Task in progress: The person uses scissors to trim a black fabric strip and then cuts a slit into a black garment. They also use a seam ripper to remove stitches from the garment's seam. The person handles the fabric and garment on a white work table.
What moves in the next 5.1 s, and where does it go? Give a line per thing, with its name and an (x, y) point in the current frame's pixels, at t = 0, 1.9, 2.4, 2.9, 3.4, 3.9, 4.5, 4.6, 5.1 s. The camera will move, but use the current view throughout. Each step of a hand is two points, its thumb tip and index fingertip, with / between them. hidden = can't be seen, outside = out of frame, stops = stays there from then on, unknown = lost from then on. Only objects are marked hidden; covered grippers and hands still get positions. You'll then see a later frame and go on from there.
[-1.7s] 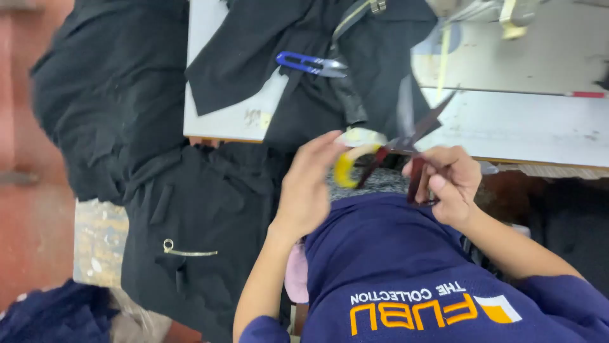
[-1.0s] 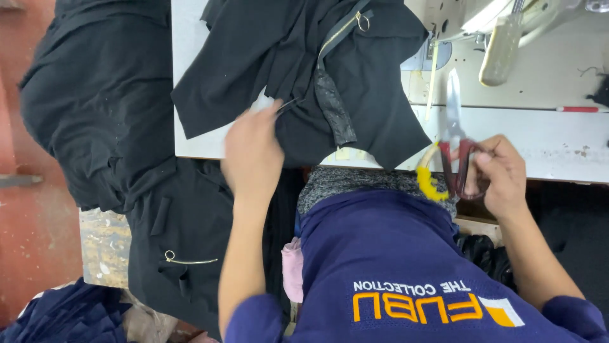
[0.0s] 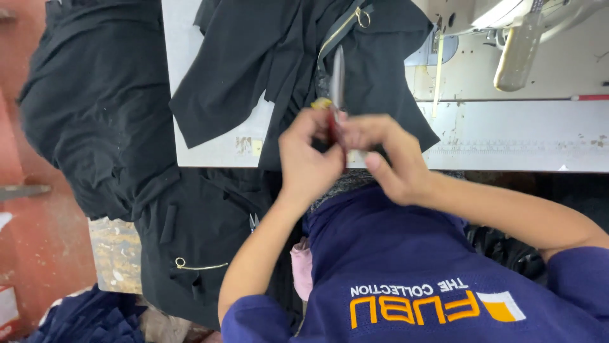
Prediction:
red-handled scissors with yellow wrap: (334, 111) hidden hidden (345, 71) (344, 101) (348, 106) (368, 61) (360, 48) (334, 73)
black garment with gold ring zipper: (304, 71) (304, 71) (304, 71) (294, 38) (317, 72) (328, 76) stops
left hand: (359, 130)/(342, 119) (320, 53)/(314, 58) (363, 123)/(355, 112) (371, 103)/(364, 80) (371, 126)/(358, 114) (376, 137)/(362, 125) (374, 90)/(355, 77) (379, 81)/(365, 67) (363, 94)/(342, 88)

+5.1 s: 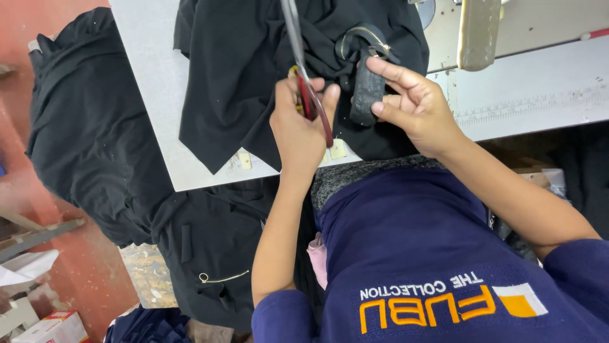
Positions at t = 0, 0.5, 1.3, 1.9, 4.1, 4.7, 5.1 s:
red-handled scissors with yellow wrap: (302, 74) (319, 102) (327, 177) (345, 185) hidden (330, 210) (429, 176)
black garment with gold ring zipper: (300, 71) (301, 77) (301, 76) (300, 74) hidden (283, 218) (283, 218)
left hand: (336, 90)/(314, 87) (359, 123)/(339, 116) (351, 195)/(331, 181) (360, 202)/(345, 191) unknown
right hand: (373, 107)/(371, 62) (375, 112)/(376, 62) (369, 118)/(366, 71) (369, 115)/(367, 72) (452, 119)/(444, 117) (487, 78)/(462, 87) outside/(597, 119)

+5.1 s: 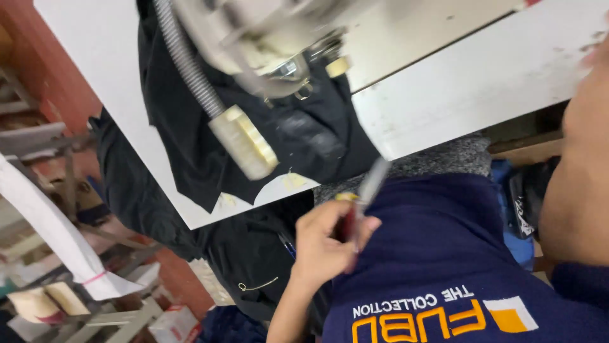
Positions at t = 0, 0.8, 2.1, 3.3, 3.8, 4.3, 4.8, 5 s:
red-handled scissors with yellow wrap: (358, 208) (231, 159) (299, 226) (296, 226) (293, 225) (293, 228) (287, 224) (288, 225)
black garment with gold ring zipper: (257, 124) (225, 144) (219, 165) (216, 167) (216, 169) (223, 165) (217, 169) (218, 168)
left hand: (376, 221)/(354, 222) (265, 170)/(249, 163) (311, 242)/(303, 229) (306, 238)/(301, 242) (304, 238)/(299, 233) (303, 243)/(300, 239) (296, 240)/(291, 243) (297, 242)/(295, 241)
right hand: (608, 37)/(590, 68) (296, 173)/(304, 173) (279, 188)/(259, 153) (274, 197)/(253, 158) (274, 203)/(249, 157) (278, 189)/(258, 156) (271, 197)/(251, 160) (272, 198)/(252, 158)

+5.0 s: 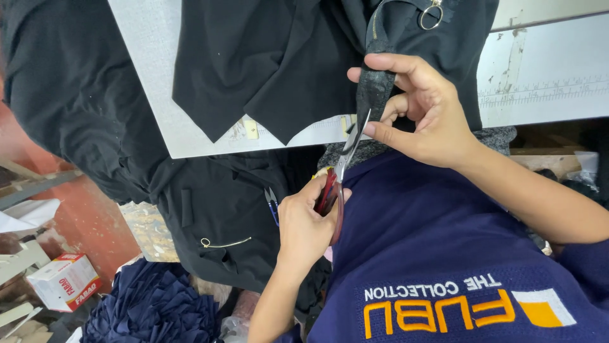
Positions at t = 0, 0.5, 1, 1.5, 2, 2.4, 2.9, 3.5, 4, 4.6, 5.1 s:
red-handled scissors with yellow wrap: (339, 171) (337, 167) (337, 170) (338, 171) (337, 165) (336, 159) (339, 158) (340, 151) (340, 146) (338, 141) (336, 143)
left hand: (347, 193)/(341, 192) (346, 187)/(339, 177) (345, 191)/(339, 188) (346, 191)/(340, 186) (348, 187)/(342, 175) (349, 182)/(342, 180) (347, 180)/(341, 175) (351, 175)/(344, 169) (354, 172)/(343, 170) stops
right hand: (365, 128)/(369, 62) (362, 135)/(366, 65) (374, 111)/(375, 53) (375, 108)/(380, 57) (364, 117)/(367, 66) (358, 118)/(358, 64) (359, 116)/(371, 51) (358, 117)/(371, 47) (358, 121)/(381, 38) (355, 125)/(384, 35) (354, 126)/(381, 38)

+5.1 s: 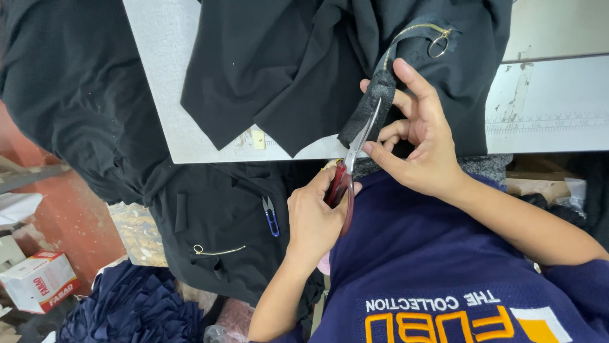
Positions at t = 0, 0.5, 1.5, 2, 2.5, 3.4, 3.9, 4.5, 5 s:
red-handled scissors with yellow wrap: (348, 163) (348, 164) (213, 230) (219, 230) stops
blue thread snips: (270, 216) (270, 216) (270, 216) (251, 223) (347, 80) (392, 86) (371, 96) (376, 91) (373, 90)
black garment with gold ring zipper: (331, 69) (332, 71) (339, 104) (341, 65) (348, 28) (359, 3) (355, 9) stops
left hand: (358, 186)/(348, 184) (359, 189)/(349, 184) (233, 239)/(232, 234) (260, 226)/(255, 221) (388, 87)/(365, 94) (455, 109)/(436, 83) (422, 107)/(401, 85) (425, 106)/(407, 73) (412, 100)/(402, 64)
right hand: (364, 147)/(399, 65) (364, 151)/(397, 70) (404, 98)/(404, 62) (408, 86)/(412, 63) (406, 115)/(422, 70) (486, 97)/(490, 81) (427, 110)/(436, 88) (424, 95)/(443, 73) (433, 85)/(432, 75)

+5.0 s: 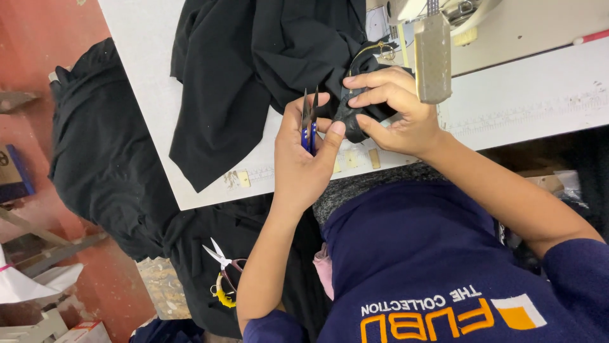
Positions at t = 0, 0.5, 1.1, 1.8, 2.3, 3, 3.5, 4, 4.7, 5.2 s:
blue thread snips: (309, 122) (311, 128) (342, 146) (342, 146) (343, 144) (343, 143) (343, 144) (343, 141) (339, 143) (341, 138)
left hand: (337, 124)/(325, 99) (341, 126)/(336, 115) (347, 150)/(338, 139) (354, 143)/(341, 135) (351, 138)/(343, 132) (348, 140)/(346, 137) (348, 143)/(345, 138) (347, 135)/(341, 131) stops
right hand: (350, 110)/(349, 103) (347, 91)/(351, 81) (351, 88)/(353, 77) (351, 90)/(355, 80) (350, 94)/(354, 84) (357, 86)/(354, 85) (353, 91)/(355, 85) (352, 95)/(353, 87) stops

